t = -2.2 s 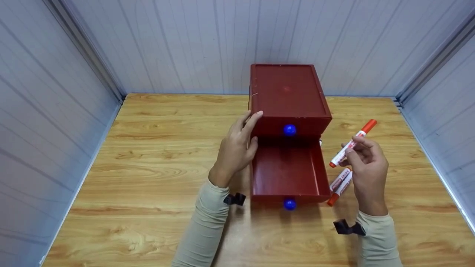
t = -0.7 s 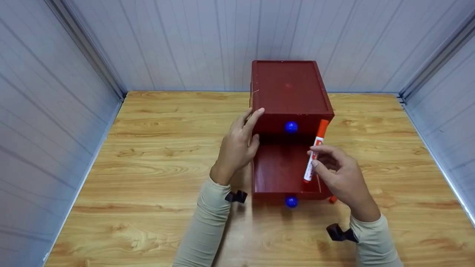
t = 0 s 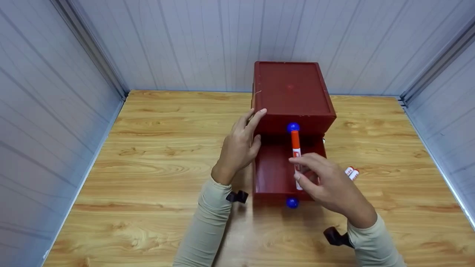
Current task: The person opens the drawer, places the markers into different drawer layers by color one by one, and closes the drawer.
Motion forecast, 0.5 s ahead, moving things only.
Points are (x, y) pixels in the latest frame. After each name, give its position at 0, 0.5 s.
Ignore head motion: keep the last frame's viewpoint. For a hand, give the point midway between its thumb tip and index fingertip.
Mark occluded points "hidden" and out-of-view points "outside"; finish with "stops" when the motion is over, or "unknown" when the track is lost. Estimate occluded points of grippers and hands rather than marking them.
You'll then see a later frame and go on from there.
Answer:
white marker with red cap: (297, 160) (282, 164)
right hand: (290, 168) (273, 175)

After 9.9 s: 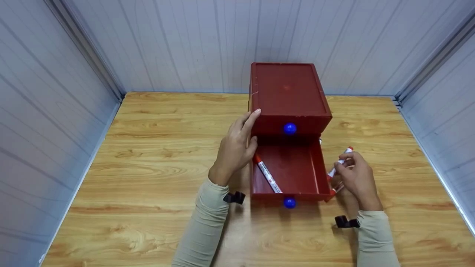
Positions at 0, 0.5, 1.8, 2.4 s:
white marker with red cap: (338, 166) (340, 165) (348, 159) (350, 158)
right hand: (336, 160) (337, 156) (342, 149) (346, 148)

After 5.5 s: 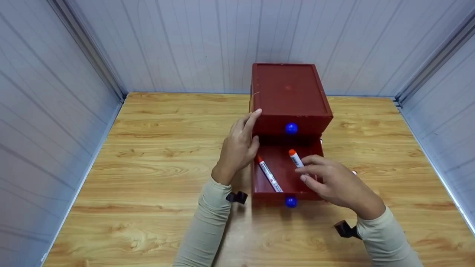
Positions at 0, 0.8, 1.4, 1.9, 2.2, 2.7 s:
white marker with red cap: (304, 171) (294, 181) stops
right hand: (296, 175) (297, 175) (315, 169) (334, 165) (337, 167) (339, 168)

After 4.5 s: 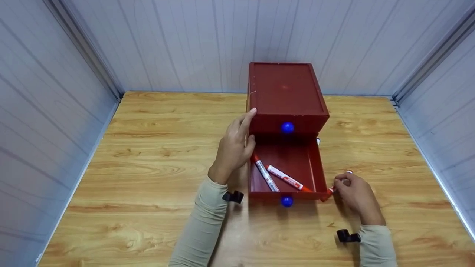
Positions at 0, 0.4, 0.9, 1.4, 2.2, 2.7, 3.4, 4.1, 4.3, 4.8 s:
white marker with red cap: (336, 186) (336, 186) (336, 187) (336, 186) (341, 184) (341, 182) (340, 180) (339, 173) (340, 171) (341, 166)
right hand: (332, 178) (332, 178) (332, 179) (333, 179) (338, 175) (338, 174) (338, 172) (337, 166) (337, 164) (337, 158)

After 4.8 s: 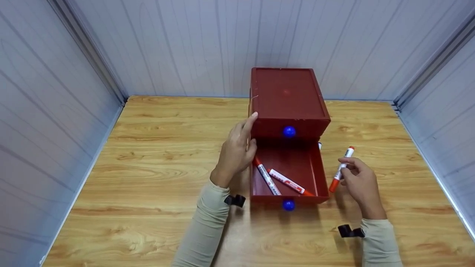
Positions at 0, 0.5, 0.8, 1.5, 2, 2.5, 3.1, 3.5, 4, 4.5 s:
white marker with red cap: (342, 170) (342, 168) (343, 166) (348, 163) (349, 160) (346, 155) (333, 151) (315, 155) (300, 164) (292, 167)
right hand: (338, 163) (338, 161) (339, 159) (343, 156) (345, 154) (341, 150) (327, 149) (308, 154) (295, 163) (289, 166)

